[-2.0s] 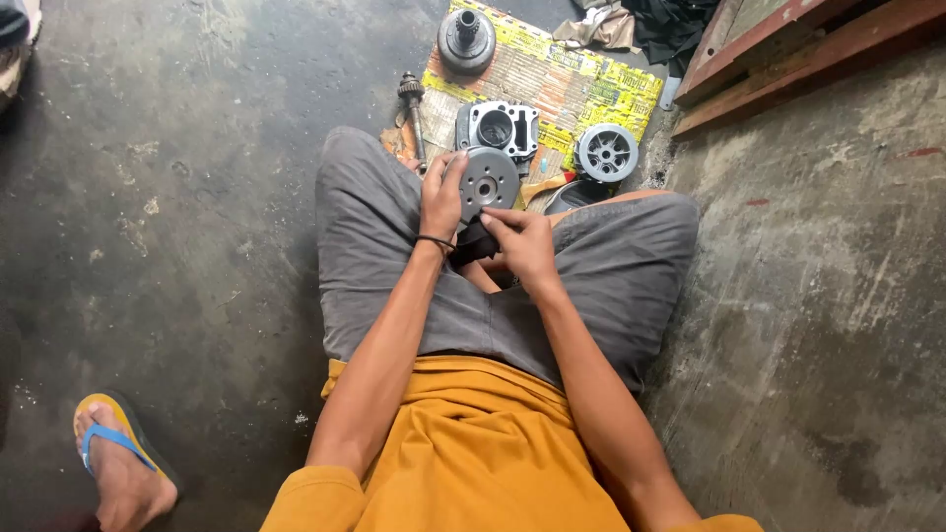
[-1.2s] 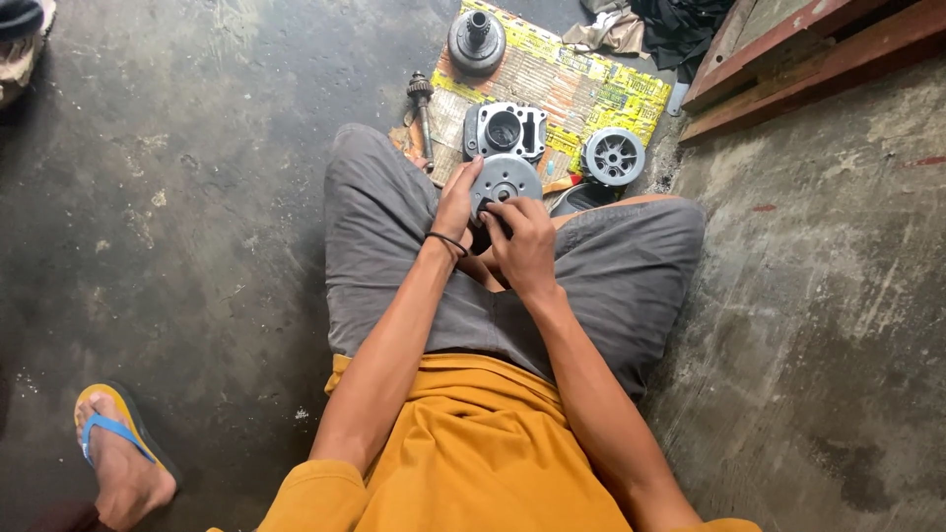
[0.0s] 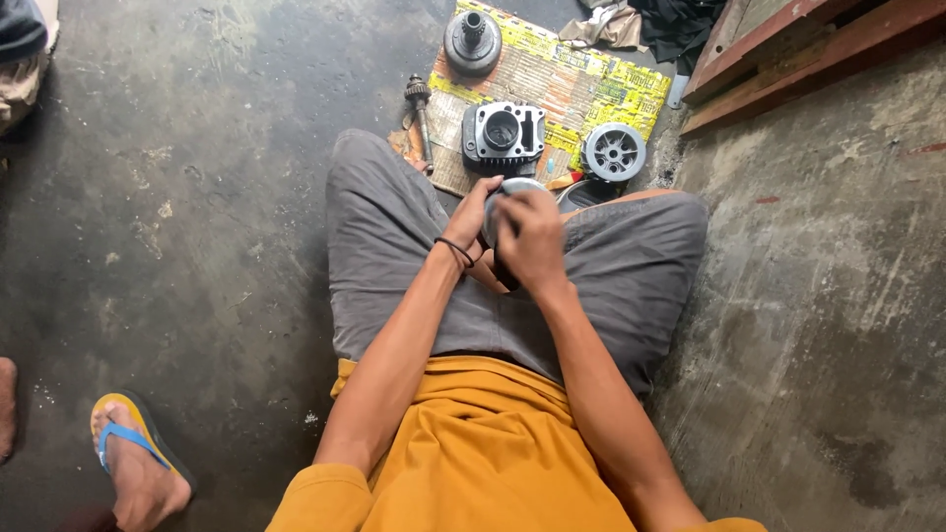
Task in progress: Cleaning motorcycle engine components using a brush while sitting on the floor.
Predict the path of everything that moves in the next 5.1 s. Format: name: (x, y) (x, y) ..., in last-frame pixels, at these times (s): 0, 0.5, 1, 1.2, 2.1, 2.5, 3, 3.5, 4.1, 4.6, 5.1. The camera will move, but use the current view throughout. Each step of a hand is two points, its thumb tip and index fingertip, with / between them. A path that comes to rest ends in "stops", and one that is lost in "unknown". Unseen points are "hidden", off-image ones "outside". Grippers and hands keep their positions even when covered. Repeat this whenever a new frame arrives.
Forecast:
round gray metal clutch hub with small holes: (514, 204) (515, 197) (518, 202) (523, 199) (536, 212) (533, 221) (528, 215) (530, 231) (532, 233) (535, 230) (552, 218)
black cloth rag: (504, 260) (499, 216) (508, 232) (515, 223) (516, 221) (511, 222) (500, 206) (514, 207) (536, 203) (521, 209) (534, 197)
left hand: (496, 176)/(503, 186) (483, 170)/(493, 183) (487, 162)/(494, 174) (482, 154)/(499, 161) (527, 174)/(535, 160) (525, 184)/(527, 176) (514, 180)/(519, 166) (531, 187)/(532, 179) (534, 189)/(542, 160) (524, 192)/(527, 180) (528, 200)/(538, 170)
right hand: (497, 211)/(495, 205) (475, 219)/(474, 210) (536, 194)/(532, 190) (542, 197)/(540, 188) (526, 209)/(535, 190) (526, 226)/(538, 195) (572, 193)/(545, 197) (561, 195)/(539, 200) (560, 194)/(536, 196) (568, 194)/(543, 196) (597, 193)/(566, 186)

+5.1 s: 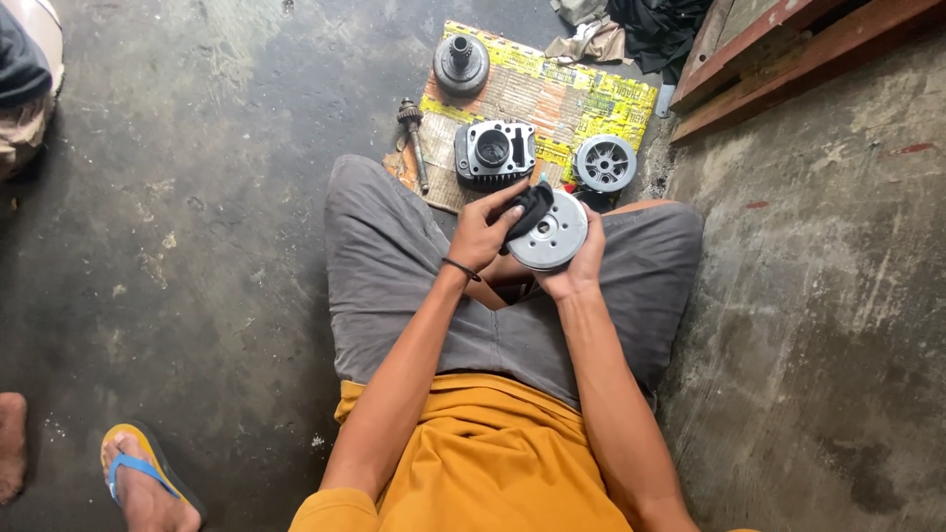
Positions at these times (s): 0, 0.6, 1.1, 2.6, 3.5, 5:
black cloth rag: (526, 210) (529, 201) (506, 209) (513, 205) (505, 214) (500, 227)
left hand: (520, 213)/(529, 184) (525, 201)/(521, 182) (511, 205)/(502, 182) (525, 214)/(517, 183) (522, 218)/(510, 185) (519, 222)/(504, 196)
right hand: (588, 202)/(558, 198) (573, 205)/(545, 198) (595, 191)/(563, 182) (595, 184)/(564, 184) (577, 182)/(552, 190) (575, 175)/(538, 197)

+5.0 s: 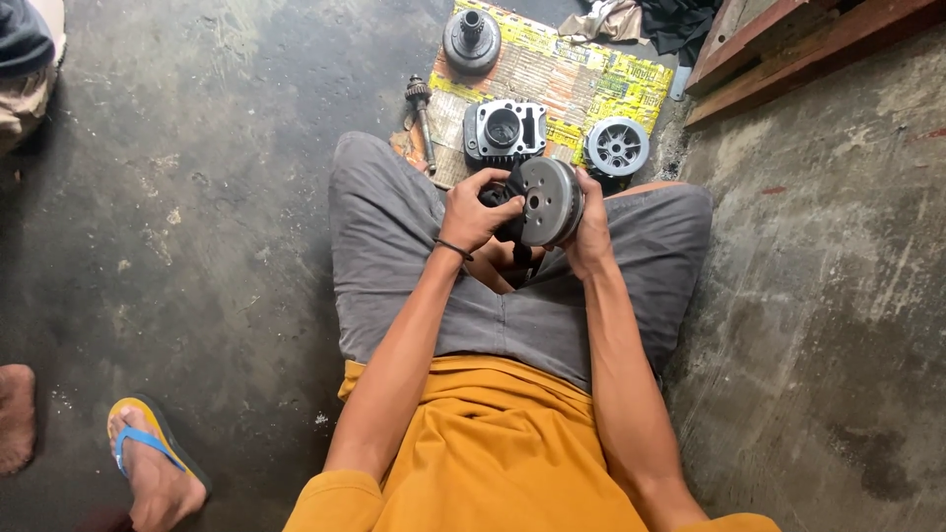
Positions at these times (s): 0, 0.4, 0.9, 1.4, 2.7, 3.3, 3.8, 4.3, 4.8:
left hand: (527, 204)/(511, 177) (528, 203)/(515, 173) (529, 205)/(511, 185) (529, 202)/(517, 176) (532, 194)/(524, 177) (531, 193)/(521, 175) (536, 217)/(530, 167) (541, 201)/(521, 172) (534, 207)/(531, 169)
right hand: (586, 155)/(547, 178) (583, 174)/(550, 169) (575, 180)/(562, 179) (574, 165)/(550, 178) (583, 156)/(549, 178) (591, 166)/(559, 168) (598, 172)/(564, 168) (590, 162)/(554, 164) (605, 160)/(561, 164)

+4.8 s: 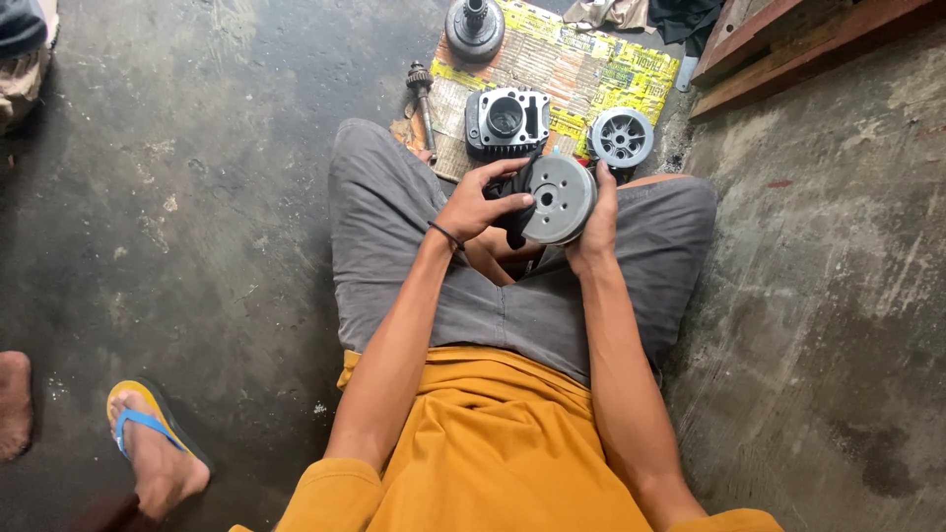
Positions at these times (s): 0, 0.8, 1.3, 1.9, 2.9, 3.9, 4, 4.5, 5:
left hand: (537, 201)/(533, 162) (527, 205)/(529, 168) (526, 208)/(524, 172) (532, 200)/(512, 186) (531, 175)/(531, 159) (538, 200)/(527, 171) (535, 196)/(528, 168) (543, 186)/(527, 158) (553, 198)/(536, 156)
right hand: (610, 154)/(564, 157) (608, 147)/(569, 162) (585, 165)/(564, 169) (574, 164)/(558, 157) (600, 164)/(558, 172) (596, 159)/(552, 175) (602, 154)/(550, 175) (596, 154)/(555, 161) (608, 160)/(557, 168)

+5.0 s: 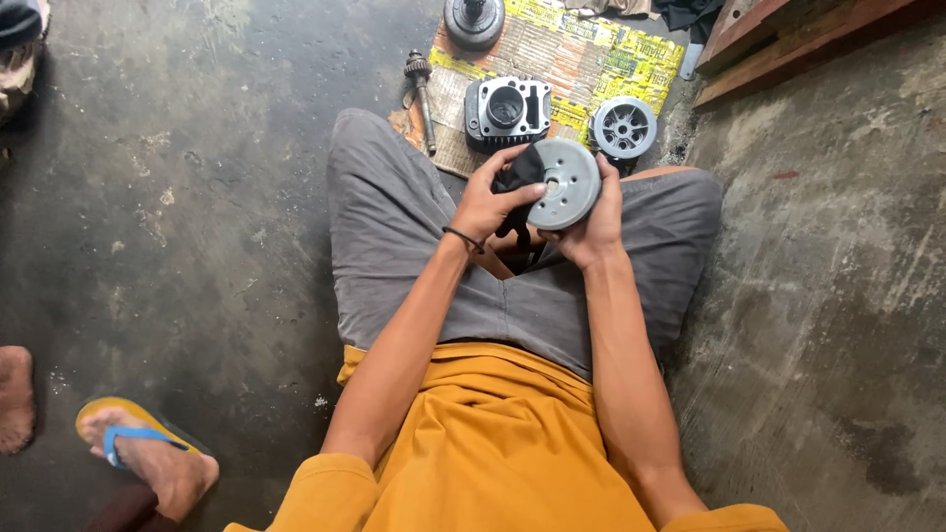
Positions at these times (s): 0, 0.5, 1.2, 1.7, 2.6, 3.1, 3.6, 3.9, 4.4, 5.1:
round gray metal clutch hub with small holes: (559, 185) (567, 177) (554, 181) (555, 180) (539, 193) (557, 189) (561, 186) (553, 188) (533, 211) (535, 195)
black cloth rag: (519, 185) (514, 188) (522, 183) (524, 182) (505, 194) (508, 187) (524, 190) (522, 194) (510, 205) (501, 210)
left hand: (553, 191)/(535, 148) (514, 161)/(519, 147) (548, 173)/(523, 148) (549, 172)/(521, 141) (531, 169)/(506, 172) (523, 175)/(525, 160) (555, 217)/(535, 146) (546, 187)/(522, 157) (529, 168)/(519, 163) (505, 152)/(511, 169)
right hand: (608, 152)/(557, 160) (617, 146)/(573, 168) (610, 144)/(562, 155) (609, 140)/(564, 149) (587, 152)/(549, 161) (605, 152)/(566, 158) (612, 155)/(572, 156) (602, 152)/(561, 153) (562, 163)/(538, 176) (566, 152)/(527, 168)

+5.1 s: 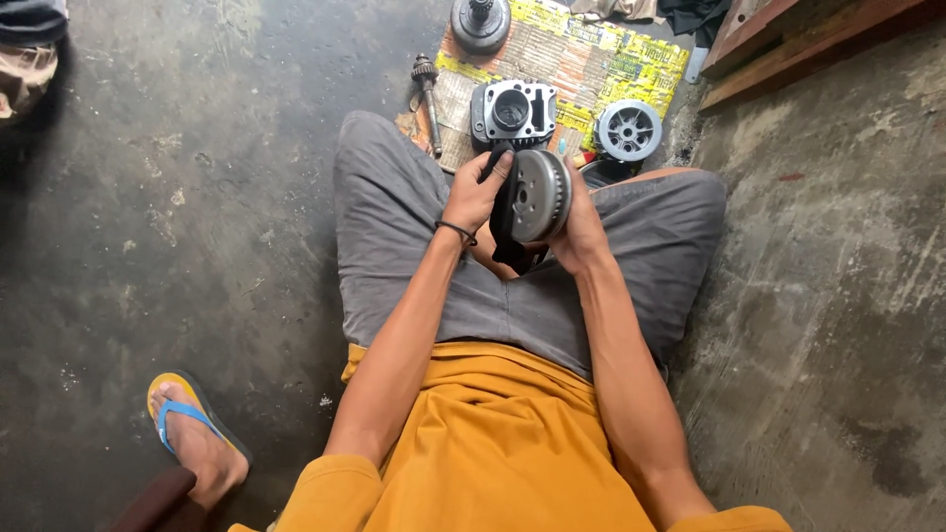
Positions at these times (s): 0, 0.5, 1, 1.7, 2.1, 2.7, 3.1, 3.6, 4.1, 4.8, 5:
round gray metal clutch hub with small holes: (538, 195) (535, 208) (538, 203) (533, 199) (537, 206) (522, 211) (540, 212) (548, 208) stops
black cloth rag: (504, 210) (507, 205) (510, 186) (504, 181) (521, 169) (501, 215) (527, 172) (550, 167) (537, 177) (525, 193) (529, 188)
left hand: (509, 152)/(514, 169) (529, 158)/(530, 162) (526, 150)/(530, 158) (518, 146)/(519, 151) (533, 159)/(535, 159) (503, 153)/(513, 157) (541, 163)/(546, 161) (554, 176)/(562, 143) (545, 165)/(561, 142) (552, 173)/(546, 150) (562, 194)/(554, 149)
right hand: (569, 152)/(530, 168) (560, 157)/(529, 185) (570, 159)/(538, 168) (571, 158)/(523, 177) (567, 155)/(528, 179) (528, 172)/(534, 159) (561, 157)/(532, 181) (578, 158)/(547, 169) (574, 154)/(545, 165) (566, 162)/(547, 164) (567, 161)/(547, 167)

